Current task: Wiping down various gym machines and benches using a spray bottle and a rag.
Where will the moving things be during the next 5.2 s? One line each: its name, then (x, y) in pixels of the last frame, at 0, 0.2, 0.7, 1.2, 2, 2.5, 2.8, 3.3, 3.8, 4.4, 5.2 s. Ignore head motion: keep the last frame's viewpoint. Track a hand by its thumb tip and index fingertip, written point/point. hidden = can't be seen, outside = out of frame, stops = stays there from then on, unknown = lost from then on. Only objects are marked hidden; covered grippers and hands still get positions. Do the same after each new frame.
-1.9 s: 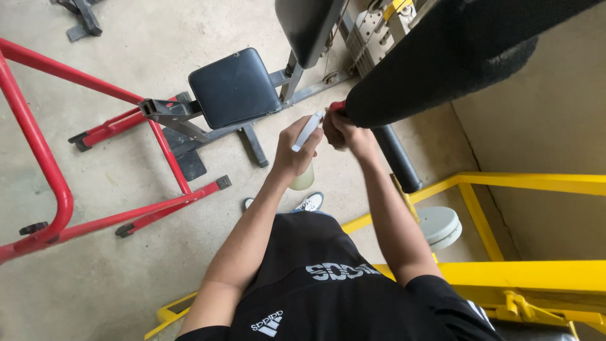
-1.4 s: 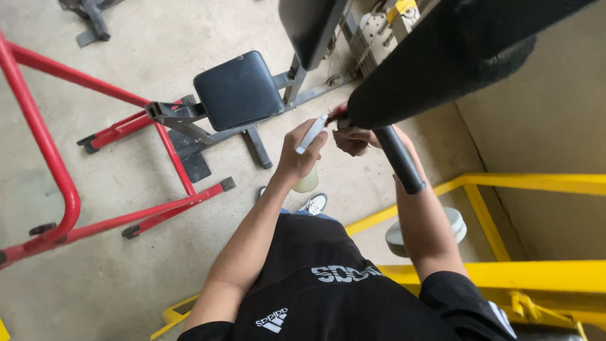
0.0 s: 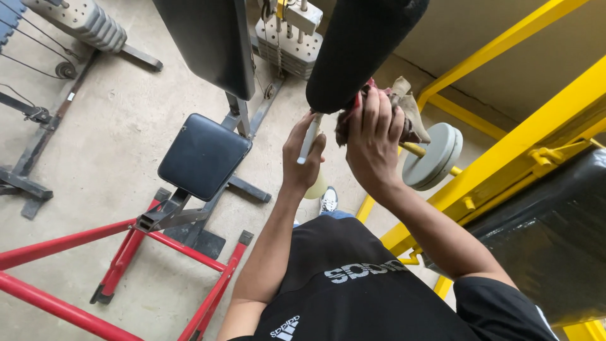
spray bottle with white nozzle: (312, 161) (306, 162) (302, 163) (292, 170) (193, 112) (178, 130) (161, 149) (151, 153) (167, 118) (147, 64) (130, 71)
brown and pink rag: (383, 114) (378, 117) (382, 116) (384, 114) (236, 66) (239, 77) (238, 68) (244, 79) (223, 53) (188, 25) (182, 14)
left hand: (321, 134)/(315, 110) (318, 135)/(313, 112) (315, 141)/(311, 116) (300, 143)/(304, 130) (182, 80)/(193, 82) (167, 102)/(162, 90) (152, 121)/(158, 109) (147, 125)/(157, 118) (167, 88)/(176, 77) (139, 28)/(150, 19) (117, 41)/(127, 35)
right hand: (355, 125)/(362, 94) (343, 133)/(359, 96) (345, 128)/(358, 91) (354, 122)/(355, 98) (240, 85)/(224, 68) (231, 96)/(209, 74) (230, 81)/(210, 61) (238, 89)/(219, 71) (206, 61)/(190, 40) (179, 43)/(165, 15) (184, 38)/(179, 25)

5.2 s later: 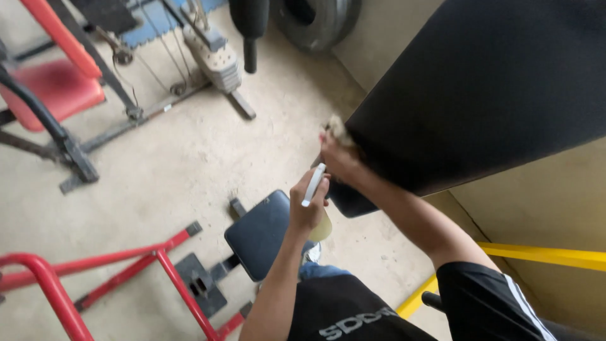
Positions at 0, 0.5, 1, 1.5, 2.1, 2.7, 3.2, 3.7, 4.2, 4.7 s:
spray bottle with white nozzle: (316, 204) (307, 225) (308, 231) (299, 249) (286, 256) (283, 245) (291, 243) (278, 247) (262, 264) (251, 273)
brown and pink rag: (339, 135) (329, 156) (321, 165) (350, 220) (335, 198) (325, 198) (304, 211) (321, 232) (278, 205) (283, 219)
left hand: (323, 180)/(327, 173) (309, 200)/(309, 191) (308, 208)/(306, 199) (301, 225)/(303, 216) (289, 238)/(291, 235) (286, 227)/(288, 226) (294, 226)/(295, 225) (276, 227)/(279, 228) (260, 242)/(264, 247) (247, 251)/(249, 250)
right hand: (330, 152)/(330, 141) (325, 179)/(320, 163) (326, 185)/(312, 166) (349, 228)/(342, 220) (335, 202)/(320, 191) (324, 206)/(311, 191) (305, 216)/(301, 206) (320, 227)/(321, 237) (278, 198)/(282, 195) (275, 228)/(272, 214)

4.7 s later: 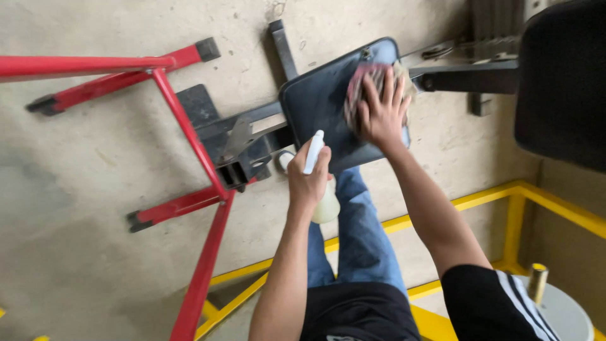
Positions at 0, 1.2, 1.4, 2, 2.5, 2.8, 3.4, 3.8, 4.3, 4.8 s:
spray bottle with white nozzle: (320, 180) (370, 170) (366, 174) (339, 197) (326, 214) (315, 224) (322, 223) (332, 220) (319, 217) (306, 221)
brown and pink rag: (377, 97) (393, 139) (364, 88) (362, 109) (314, 156) (299, 88) (372, 100) (377, 139) (317, 147) (289, 128)
left hand: (325, 146)/(320, 139) (371, 135)/(365, 129) (365, 142)/(360, 139) (327, 167)/(323, 161) (314, 187)/(309, 176) (306, 196)/(306, 190) (327, 195)/(323, 183) (341, 193)/(338, 184) (321, 191)/(320, 183) (295, 200)/(290, 186)
right hand: (357, 105)/(361, 79) (374, 158)/(370, 134) (356, 113)/(345, 91) (368, 140)/(339, 124) (314, 182)/(292, 164) (280, 99)/(276, 69) (357, 104)/(364, 81) (368, 148)/(372, 127) (307, 166)/(302, 140) (279, 155)/(263, 133)

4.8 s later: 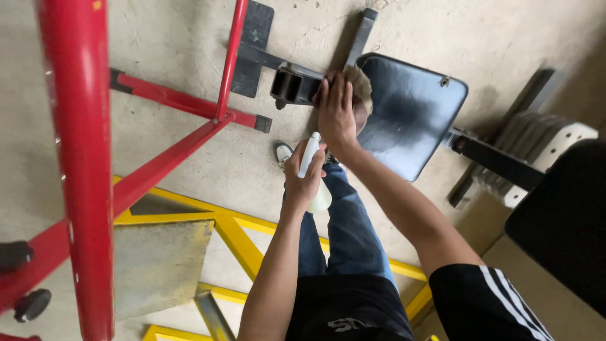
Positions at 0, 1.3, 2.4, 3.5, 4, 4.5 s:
spray bottle with white nozzle: (313, 175) (275, 194) (254, 172) (265, 127) hidden hidden
brown and pink rag: (347, 95) (313, 100) (278, 66) (304, 62) (326, 79) (346, 96)
left hand: (322, 150)/(320, 138) (269, 168)/(269, 159) (253, 157)/(255, 144) (276, 104)/(265, 92) (289, 105)/(276, 98) (290, 115)/(282, 111)
right hand: (319, 111)/(324, 82) (297, 112)/(278, 113) (289, 97)/(294, 92) (315, 60)/(305, 64) (279, 62)/(278, 65) (322, 85)/(313, 77)

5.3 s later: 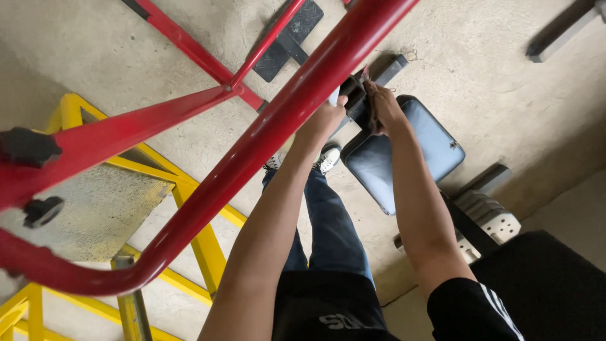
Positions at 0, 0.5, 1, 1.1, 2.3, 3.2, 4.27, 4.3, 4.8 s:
spray bottle with white nozzle: (332, 99) (300, 176) (314, 260) (319, 264) (219, 296) (443, 70) (426, 115) (419, 134) (241, 336)
brown and pink rag: (371, 102) (380, 134) (396, 165) (401, 168) outside outside outside outside (336, 33)
left hand: (346, 98)/(333, 87) (317, 144)/(316, 142) (341, 221)/(349, 206) (357, 227)/(361, 215) (264, 240)/(298, 137) unknown
right hand: (371, 84)/(355, 87) (413, 114)/(389, 103) (433, 150)/(409, 131) (437, 155)/(412, 132) outside unknown

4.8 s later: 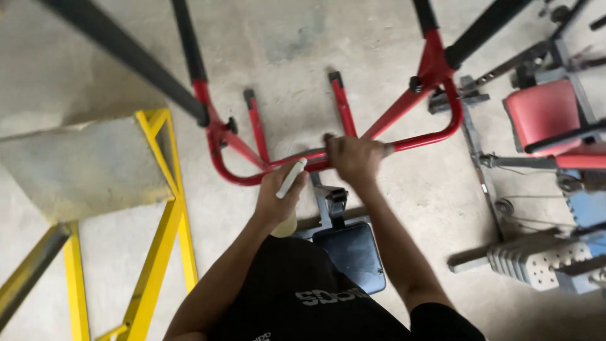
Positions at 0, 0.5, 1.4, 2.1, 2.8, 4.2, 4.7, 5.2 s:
spray bottle with white nozzle: (286, 200) (235, 237) (124, 214) (111, 213) (118, 137) (73, 45) (74, 35) (87, 33)
brown and pink rag: (352, 151) (379, 147) (213, 160) (223, 155) (162, 133) (187, 53) (189, 4) (186, 46)
left hand: (305, 173)/(305, 164) (247, 204)/(249, 203) (137, 190)/(150, 183) (124, 186)/(139, 179) (119, 105)/(135, 113) (89, 24)/(105, 31) (88, 15)/(108, 27) (105, 14)/(116, 28)
right hand: (327, 141)/(343, 160) (364, 129)/(376, 139) (199, 145)/(223, 143) (216, 157)/(217, 134) (152, 138)/(141, 128) (184, 68)/(189, 31) (179, 4)/outside (179, 50)/(192, 32)

